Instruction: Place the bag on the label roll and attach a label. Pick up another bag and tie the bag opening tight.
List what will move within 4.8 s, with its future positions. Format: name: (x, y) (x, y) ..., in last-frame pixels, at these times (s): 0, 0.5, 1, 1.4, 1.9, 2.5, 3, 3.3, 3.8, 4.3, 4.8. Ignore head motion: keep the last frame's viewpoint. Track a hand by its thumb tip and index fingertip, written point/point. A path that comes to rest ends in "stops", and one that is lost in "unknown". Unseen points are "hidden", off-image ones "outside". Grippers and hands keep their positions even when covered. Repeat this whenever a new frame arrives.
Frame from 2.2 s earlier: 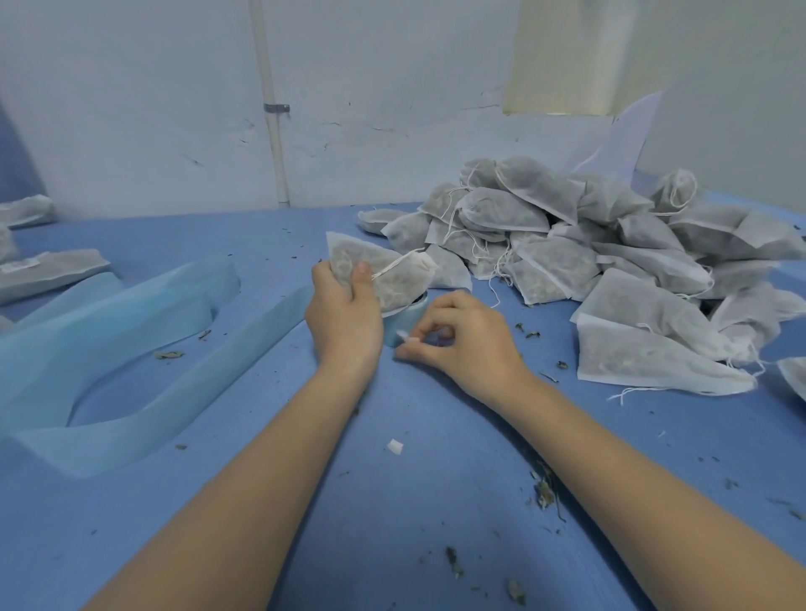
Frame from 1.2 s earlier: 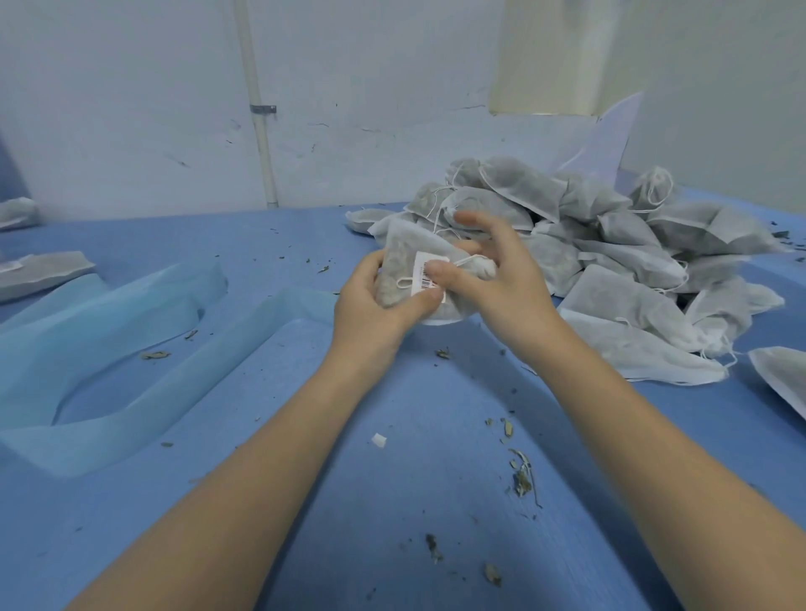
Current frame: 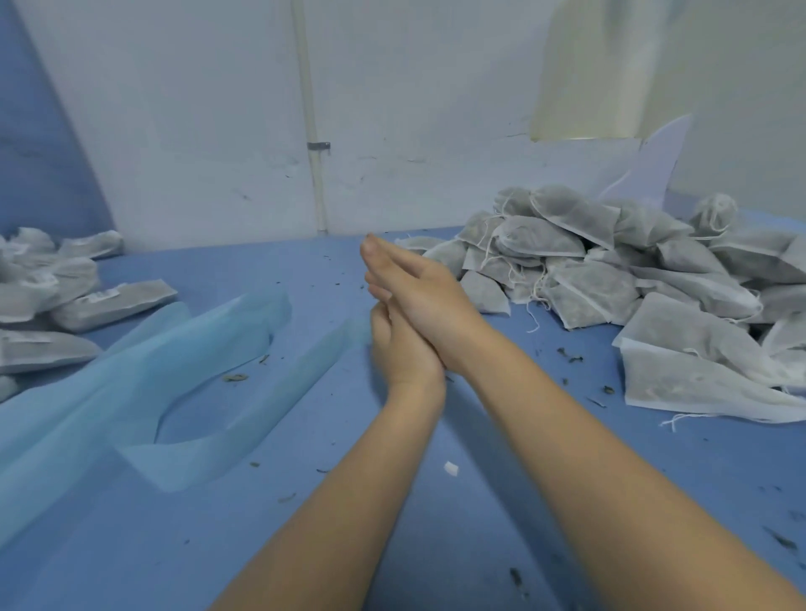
white drawstring sachet: (699, 387) (662, 377) (629, 368) (529, 359) (503, 383) (424, 402) (418, 410) (415, 411) (412, 411) (462, 406) (408, 405)
right hand: (354, 246)/(356, 241) (588, 287)/(578, 275) (623, 300)/(601, 314) (583, 324)/(619, 377) (551, 327)/(540, 357) (557, 331)/(573, 355) (539, 362)/(504, 331) (529, 360)/(497, 331) (514, 349)/(541, 341) (526, 349)/(523, 363) (526, 355)/(519, 355)

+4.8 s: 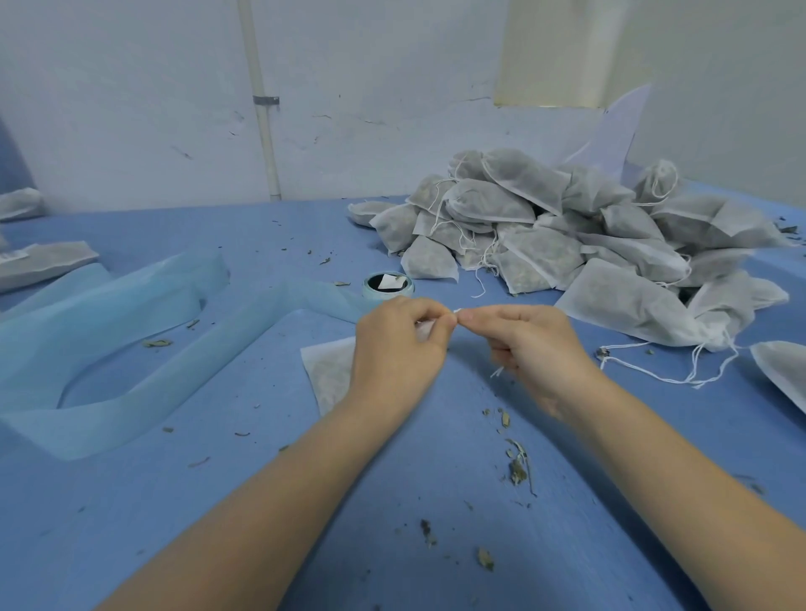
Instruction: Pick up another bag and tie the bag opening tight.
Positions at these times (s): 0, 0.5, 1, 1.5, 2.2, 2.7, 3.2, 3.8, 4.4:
white drawstring sachet: (338, 368) (342, 368) (340, 374) (337, 373) (475, 396) (511, 373) (473, 332) (449, 320) (340, 266)
left hand: (450, 308)/(454, 316) (448, 310)/(459, 318) (458, 308)/(462, 306) (446, 306)/(440, 317) (424, 256)/(433, 262) (500, 340)/(479, 334) (487, 327)/(479, 316) (455, 301)/(467, 300) (327, 252)/(335, 252)
right hand: (459, 316)/(453, 316) (464, 321)/(460, 324) (467, 315)/(477, 320) (461, 302)/(457, 307) (466, 279)/(464, 289) (530, 249)/(530, 256) (527, 256)/(532, 265) (464, 306)/(462, 304) (394, 312)/(411, 264)

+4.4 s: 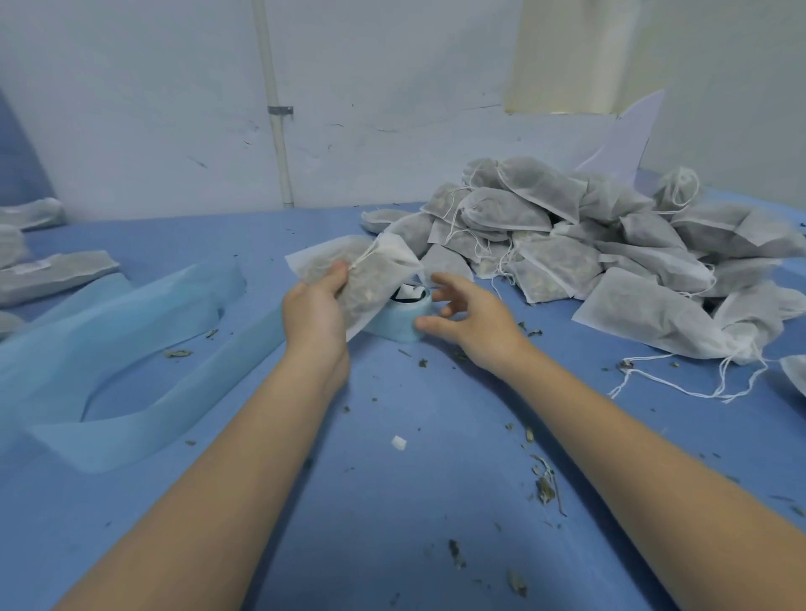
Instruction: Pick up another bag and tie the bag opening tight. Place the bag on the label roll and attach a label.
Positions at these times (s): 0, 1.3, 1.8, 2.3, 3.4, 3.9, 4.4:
white drawstring sachet: (359, 277) (370, 282) (374, 262) (426, 288) (411, 251) hidden hidden
white drawstring sachet: (647, 315) (647, 315) (647, 315) (647, 315) (647, 315) (647, 315) (709, 325)
label roll with blue backing strip: (407, 312) (391, 326) (386, 310) stops
left hand: (345, 263)/(354, 263) (355, 268)/(356, 271) (362, 254)/(364, 248) (421, 274)/(433, 266) (367, 244)/(397, 263) (410, 272)/(434, 288) (597, 301)/(616, 306)
right hand: (412, 322)/(427, 274) (403, 321)/(416, 323) (399, 319)/(410, 315) (423, 281)/(437, 271) (404, 245)/(435, 234) (376, 216)/(358, 227) (614, 272)/(606, 261)

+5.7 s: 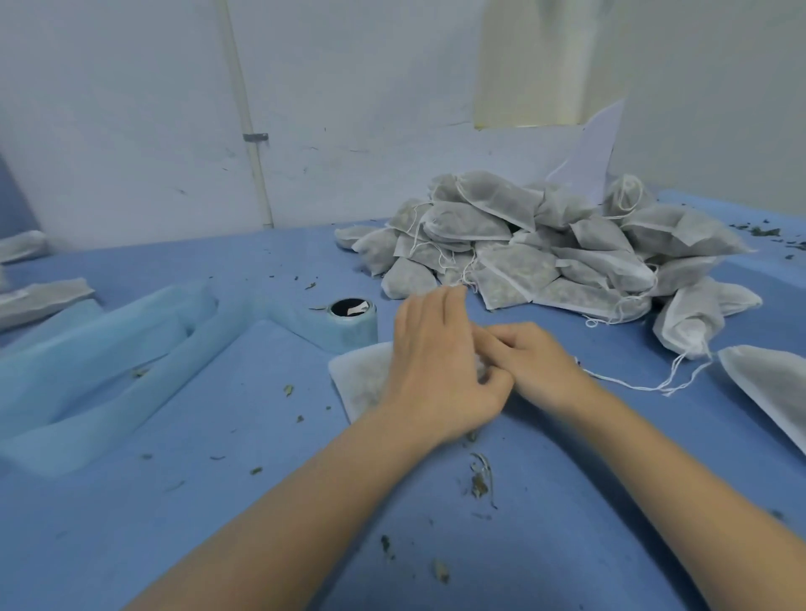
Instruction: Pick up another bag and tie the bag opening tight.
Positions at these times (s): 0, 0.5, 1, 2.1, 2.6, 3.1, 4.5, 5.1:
white drawstring sachet: (371, 375) (360, 384) (344, 384) (394, 399) (339, 387) (341, 393) (416, 403) (465, 416)
left hand: (494, 359)/(465, 283) (479, 336)/(474, 312) (447, 309)/(451, 317) (438, 313)/(448, 325) (458, 321)/(460, 330) (443, 314)/(449, 331) (441, 299)/(449, 308) (439, 292)/(433, 297)
right hand: (458, 324)/(474, 373) (482, 311)/(487, 336) (493, 322)/(484, 310) (449, 322)/(455, 328) (469, 306)/(471, 337) (465, 327)/(459, 333) (450, 305)/(451, 323) (475, 287)/(479, 288)

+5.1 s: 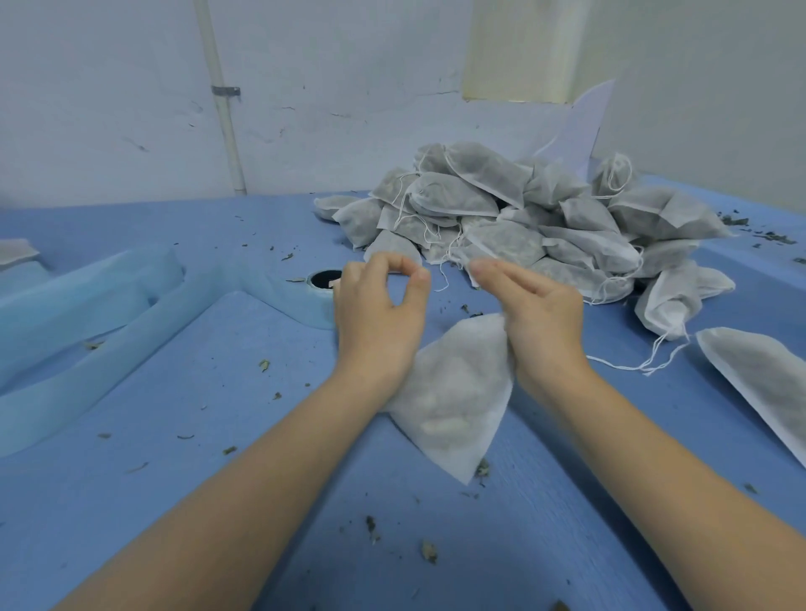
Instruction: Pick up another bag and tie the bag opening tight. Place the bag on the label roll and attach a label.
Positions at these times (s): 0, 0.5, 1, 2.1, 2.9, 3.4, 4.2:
white drawstring sachet: (456, 393) (476, 325) (422, 317) (274, 239) (295, 255) stops
left hand: (429, 264)/(422, 269) (463, 311)/(465, 312) (444, 279)/(438, 292) (274, 221)/(275, 231) (286, 233)/(274, 246) (289, 235)/(277, 249) (296, 232)/(281, 238)
right hand: (467, 261)/(471, 261) (537, 260)/(544, 270) (439, 297)/(445, 291) (314, 313)/(342, 276) (342, 310)/(352, 294) (352, 307)/(355, 281) (336, 320)/(349, 312)

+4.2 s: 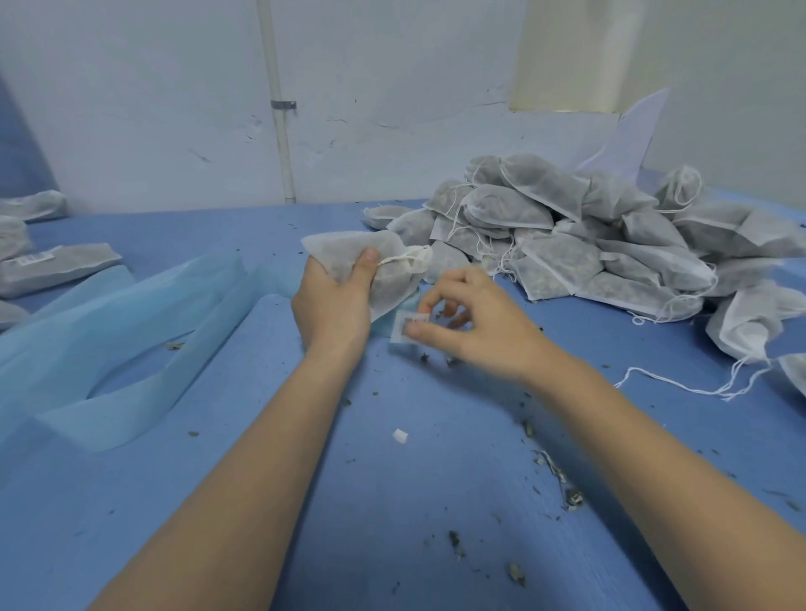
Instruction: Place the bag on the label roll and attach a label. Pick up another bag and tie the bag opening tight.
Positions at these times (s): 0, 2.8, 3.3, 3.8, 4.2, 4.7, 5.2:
white drawstring sachet: (371, 267) hidden hidden (151, 219) stops
white drawstring sachet: outside outside (752, 369) (635, 318) (538, 276) (508, 292) (547, 333)
right hand: (404, 330)/(418, 324) (683, 259)/(667, 292) (727, 269)/(698, 293) (584, 230)/(574, 276) (625, 238)/(579, 257) (531, 282)/(566, 334) (539, 272)/(518, 311)

